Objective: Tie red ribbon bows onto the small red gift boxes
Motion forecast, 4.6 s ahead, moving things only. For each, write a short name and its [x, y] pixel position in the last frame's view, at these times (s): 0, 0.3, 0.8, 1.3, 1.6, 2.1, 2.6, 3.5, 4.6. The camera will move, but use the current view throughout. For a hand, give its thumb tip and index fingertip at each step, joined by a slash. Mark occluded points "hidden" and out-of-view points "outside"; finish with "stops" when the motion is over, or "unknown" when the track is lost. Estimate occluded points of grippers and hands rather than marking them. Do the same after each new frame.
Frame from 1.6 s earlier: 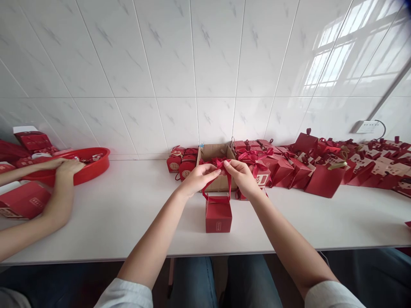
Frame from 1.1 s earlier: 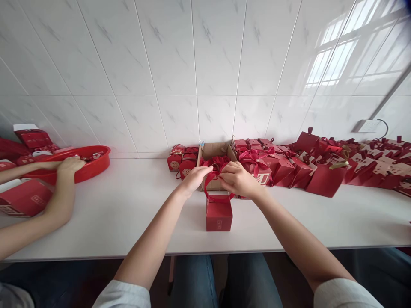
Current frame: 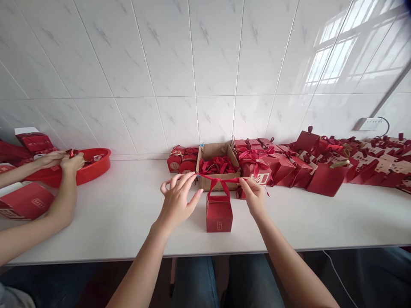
red satin ribbon: [219, 181] [219, 188] [219, 199] [219, 202] stops
left hand: [200, 190]/[200, 177] [191, 198]/[190, 185] [178, 215]/[181, 208] [182, 223]/[183, 217] [179, 226]/[179, 220] [174, 228]/[174, 221] [181, 220]/[179, 223] [212, 209]/[206, 202] [209, 199]/[210, 197]
right hand: [241, 179]/[238, 187] [251, 186]/[246, 194] [259, 202]/[255, 207] [258, 210]/[256, 216] [262, 211]/[259, 216] [269, 213]/[266, 219] [259, 205]/[261, 202] [230, 206]/[233, 210] [229, 201]/[237, 210]

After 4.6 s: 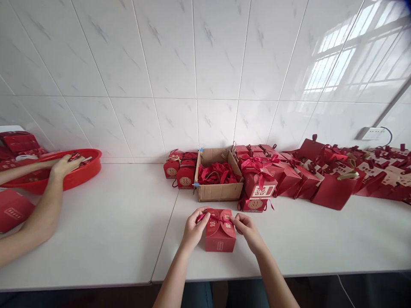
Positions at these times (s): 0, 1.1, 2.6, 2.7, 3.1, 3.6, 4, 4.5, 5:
red satin ribbon: [220, 220] [218, 220] [221, 222] [220, 222] [221, 223] [220, 222] [221, 223] [224, 214] [227, 205]
left hand: [209, 214]/[210, 211] [214, 221]/[210, 211] [205, 217]/[206, 224] [202, 219]/[200, 230] [198, 222]/[190, 238] [175, 238]/[171, 241] [166, 214]/[163, 216] [219, 177]/[219, 178] [231, 181]/[228, 182]
right hand: [232, 217]/[240, 227] [228, 217]/[239, 228] [237, 219]/[243, 232] [239, 221]/[246, 235] [244, 223]/[251, 233] [268, 234]/[270, 239] [275, 212]/[275, 211] [241, 183]/[242, 184] [239, 182]/[237, 179]

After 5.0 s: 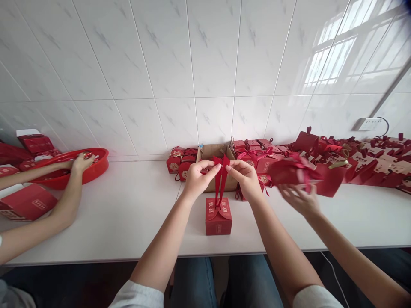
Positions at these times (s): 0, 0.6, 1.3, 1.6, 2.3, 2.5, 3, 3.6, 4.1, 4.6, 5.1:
red satin ribbon: [219, 187] [218, 205] [218, 205] [218, 205] [218, 209] [218, 209] [228, 209] [223, 201] [224, 199] [220, 198] [218, 198]
left hand: [222, 166]/[220, 169] [185, 188]/[184, 196] [211, 200]/[212, 205] [211, 198]/[207, 207] [210, 202]/[205, 210] [209, 202]/[205, 207] [229, 211]/[229, 207] [226, 206]/[225, 213] [222, 203]/[223, 202] [221, 197]/[217, 190] [219, 197]/[216, 194]
right hand: [228, 167]/[228, 166] [258, 183]/[257, 183] [228, 206]/[225, 208] [227, 201]/[227, 206] [225, 213]/[237, 213] [228, 208]/[238, 214] [240, 202]/[232, 203] [232, 201]/[228, 186] [236, 196]/[232, 195] [224, 202]/[221, 202] [219, 205]/[219, 204]

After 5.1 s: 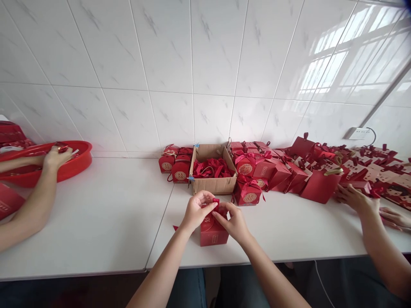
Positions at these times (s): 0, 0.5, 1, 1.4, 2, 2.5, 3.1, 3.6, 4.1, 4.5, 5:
red satin ribbon: [215, 204] [216, 205] [216, 207] [213, 213] [209, 210] [208, 211] [221, 210] [213, 207] stops
left hand: [217, 204]/[213, 200] [217, 205]/[217, 199] [212, 203]/[214, 202] [204, 207]/[201, 209] [201, 203]/[202, 212] [201, 204]/[197, 217] [226, 199]/[231, 197] [211, 208]/[210, 210] [210, 212]/[209, 211] [211, 212]/[212, 211] [209, 209]/[215, 207]
right hand: [215, 213]/[215, 211] [217, 210]/[213, 212] [218, 210]/[215, 211] [218, 212]/[215, 217] [217, 207]/[214, 212] [216, 207]/[213, 211] [213, 214]/[217, 224] [215, 208]/[215, 219] [215, 210]/[212, 211] [217, 213]/[213, 213] [216, 210]/[214, 220]

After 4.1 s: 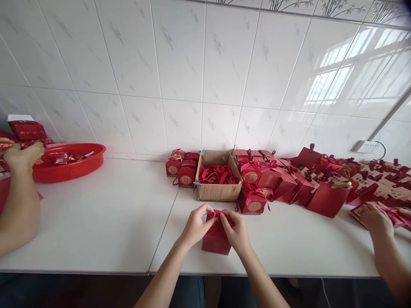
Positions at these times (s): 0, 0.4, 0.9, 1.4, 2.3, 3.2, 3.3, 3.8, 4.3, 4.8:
right hand: [221, 215]/[218, 217] [222, 219]/[218, 219] [222, 216]/[219, 225] [221, 218]/[216, 221] [237, 222]/[236, 225] [227, 218]/[219, 218] [227, 219]/[218, 222] [229, 219]/[217, 224] stops

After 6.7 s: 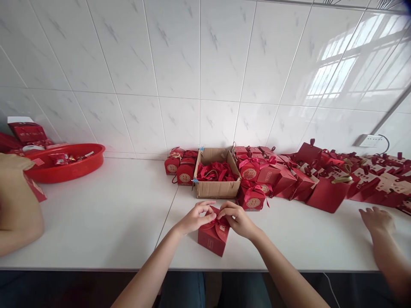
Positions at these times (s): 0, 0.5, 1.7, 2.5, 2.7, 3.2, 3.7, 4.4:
red satin ribbon: [215, 217] [215, 218] [224, 218] [223, 219] [223, 220] [221, 220] stops
right hand: [227, 213]/[217, 221] [229, 216]/[216, 221] [225, 207]/[227, 202] [239, 212]/[244, 222] [237, 228]/[240, 246] [218, 240]/[220, 257] [207, 247]/[215, 266] [229, 234]/[231, 246]

